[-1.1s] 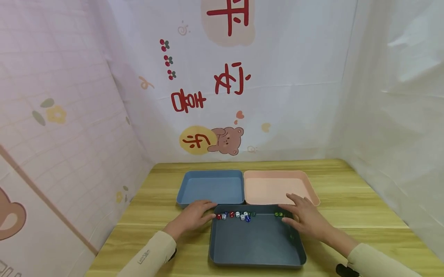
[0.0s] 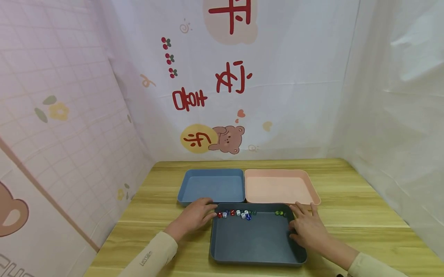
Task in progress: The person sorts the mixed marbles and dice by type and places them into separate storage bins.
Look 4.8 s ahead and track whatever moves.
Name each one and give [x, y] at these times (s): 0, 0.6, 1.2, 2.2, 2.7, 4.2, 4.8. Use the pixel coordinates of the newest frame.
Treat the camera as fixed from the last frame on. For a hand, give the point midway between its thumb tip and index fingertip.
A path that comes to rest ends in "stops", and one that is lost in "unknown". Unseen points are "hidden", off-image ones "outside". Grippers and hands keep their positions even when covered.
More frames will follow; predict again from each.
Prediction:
clear green glass marble: [291, 232] [290, 231] [282, 198] [278, 189] hidden hidden [277, 198]
right hand: [293, 237] [291, 236] [284, 200] [279, 186] [283, 188] [283, 197] [280, 213]

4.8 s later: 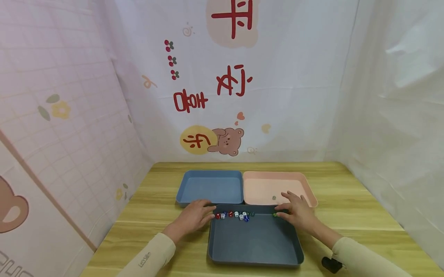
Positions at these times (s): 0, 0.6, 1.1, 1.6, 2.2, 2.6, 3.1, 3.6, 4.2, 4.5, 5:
yellow-green glass marble: [275, 215] [275, 215] [274, 216] [273, 211] [277, 194] [280, 188] [276, 187] [277, 200] stops
right hand: [278, 214] [277, 219] [276, 220] [274, 215] [279, 196] [282, 189] [279, 189] [282, 185] [281, 189] [281, 192] [279, 200]

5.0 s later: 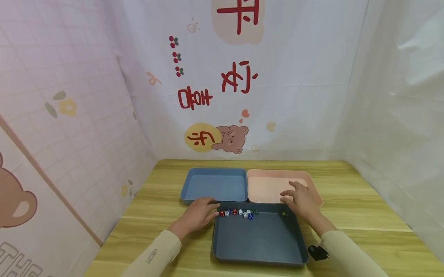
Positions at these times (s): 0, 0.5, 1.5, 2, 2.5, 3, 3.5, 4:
dark clear glass marble: [287, 215] [287, 215] [286, 215] [286, 214] [288, 201] [291, 190] [284, 188] [282, 197]
right hand: [283, 199] [287, 209] [289, 219] [289, 218] [290, 204] [292, 191] [287, 190] [291, 189]

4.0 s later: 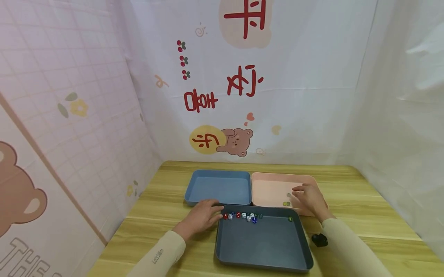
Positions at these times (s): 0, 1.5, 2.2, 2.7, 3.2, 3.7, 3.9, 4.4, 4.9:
yellow-green glass marble: [290, 219] [290, 219] [290, 219] [290, 219] [286, 214] [285, 206] [286, 201] [288, 193] [284, 188]

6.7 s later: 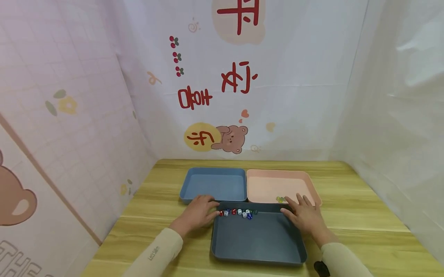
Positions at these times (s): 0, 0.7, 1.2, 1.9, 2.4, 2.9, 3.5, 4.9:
red die: [221, 214] [221, 214] [221, 214] [221, 214] [222, 213] [222, 214] [221, 204] [211, 184]
left hand: [219, 210] [219, 211] [220, 210] [223, 213] [222, 215] [223, 218] [221, 208] [210, 177]

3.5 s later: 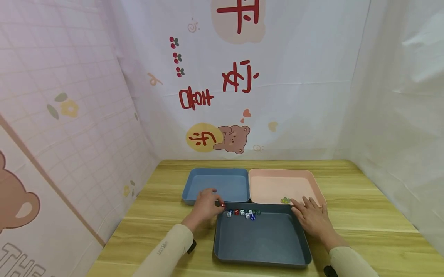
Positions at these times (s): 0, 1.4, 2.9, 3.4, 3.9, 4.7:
red die: [223, 205] [213, 185] hidden [214, 185] stops
left hand: [223, 209] [212, 177] [222, 190] [228, 204] [230, 213] [230, 218]

